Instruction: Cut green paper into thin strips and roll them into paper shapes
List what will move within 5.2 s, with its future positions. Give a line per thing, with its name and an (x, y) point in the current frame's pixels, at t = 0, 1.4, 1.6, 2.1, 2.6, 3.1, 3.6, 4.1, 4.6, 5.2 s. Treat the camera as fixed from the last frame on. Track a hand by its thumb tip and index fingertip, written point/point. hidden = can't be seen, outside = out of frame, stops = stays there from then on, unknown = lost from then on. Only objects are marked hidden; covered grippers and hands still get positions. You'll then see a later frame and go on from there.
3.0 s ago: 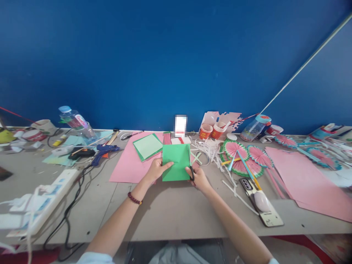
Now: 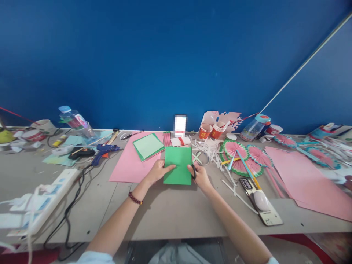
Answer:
green paper square: (178, 166) (165, 152) stops
black-handled scissors: (194, 169) (186, 174) stops
left hand: (176, 166)/(177, 166) (164, 153)/(163, 152) stops
right hand: (187, 166)/(192, 173) (179, 174)/(184, 178) (179, 173)/(184, 178) (179, 174)/(183, 178) (179, 174)/(184, 179) (179, 174)/(184, 180) stops

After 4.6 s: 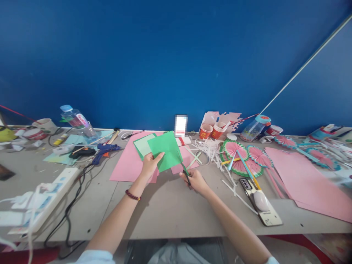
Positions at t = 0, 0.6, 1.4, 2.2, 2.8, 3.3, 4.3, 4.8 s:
green paper square: (165, 152) (165, 152) (167, 153) (169, 155) (168, 154) (169, 155) (171, 157) (171, 157)
left hand: (164, 153)/(163, 152) (164, 153)/(163, 151) (166, 155)/(165, 152) (169, 157)/(167, 157) (169, 156)/(168, 156) (169, 156)/(168, 156) stops

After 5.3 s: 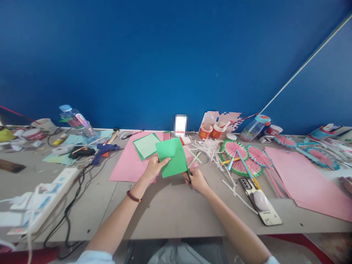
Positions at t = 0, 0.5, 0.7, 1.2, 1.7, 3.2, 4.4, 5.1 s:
green paper square: (172, 158) (173, 160) (173, 160) (173, 160) (174, 161) (175, 162) (177, 164) (177, 165)
left hand: (171, 159)/(170, 157) (172, 161)/(172, 160) (172, 161)/(173, 159) (172, 161)/(172, 160) (174, 162)/(174, 160) (174, 164)/(175, 161) (176, 164)/(177, 163) (177, 167)/(177, 166)

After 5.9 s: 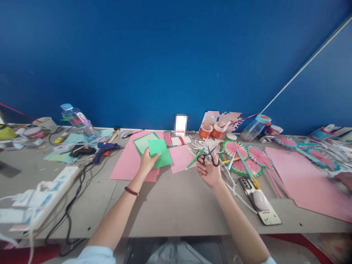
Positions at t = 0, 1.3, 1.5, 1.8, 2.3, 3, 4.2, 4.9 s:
black-handled scissors: (209, 156) (182, 175) (183, 173) (182, 176) (180, 177) (176, 184) (212, 160) (212, 160)
thin green paper strip: hidden (174, 167) (164, 157) (159, 153) (159, 152) (163, 154) (178, 169) (183, 170)
left hand: (160, 153)/(155, 147) (168, 155)/(168, 157) (158, 149)/(159, 151) (153, 147)/(157, 149) (153, 147)/(158, 149) (160, 150)/(163, 152) (179, 165)/(178, 176) (178, 165)/(179, 175)
right hand: (212, 152)/(203, 159) (178, 184)/(181, 186) (179, 178)/(188, 184) (183, 183)/(190, 185) (185, 185)/(186, 187) (181, 186)/(180, 183) (188, 167)/(188, 165) (183, 174)/(184, 172)

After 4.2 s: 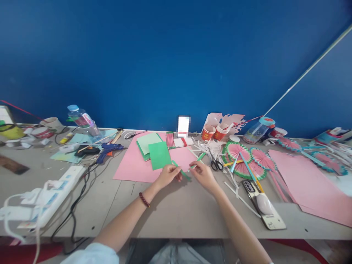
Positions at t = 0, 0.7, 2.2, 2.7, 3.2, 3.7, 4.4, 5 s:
green paper square: (160, 155) (160, 155) (160, 155) (160, 155) (160, 155) (160, 155) (156, 149) (142, 148)
thin green paper strip: (199, 159) (199, 159) (199, 159) hidden hidden hidden (190, 151) (189, 150)
thin green paper strip: (181, 171) (186, 172) (194, 165) stops
left hand: (182, 167)/(181, 177) (181, 167)/(182, 176) (183, 173)/(184, 173) (181, 173)/(183, 174) (182, 172)/(183, 173) (182, 173)/(184, 172) (170, 163)/(167, 154) (159, 157)/(154, 150)
right hand: (191, 169)/(190, 167) (186, 175)/(187, 174) (196, 164)/(193, 162) (193, 151)/(191, 149) (191, 151)/(188, 152) (192, 151)/(188, 153) (192, 141)/(190, 141) (205, 133)/(203, 133)

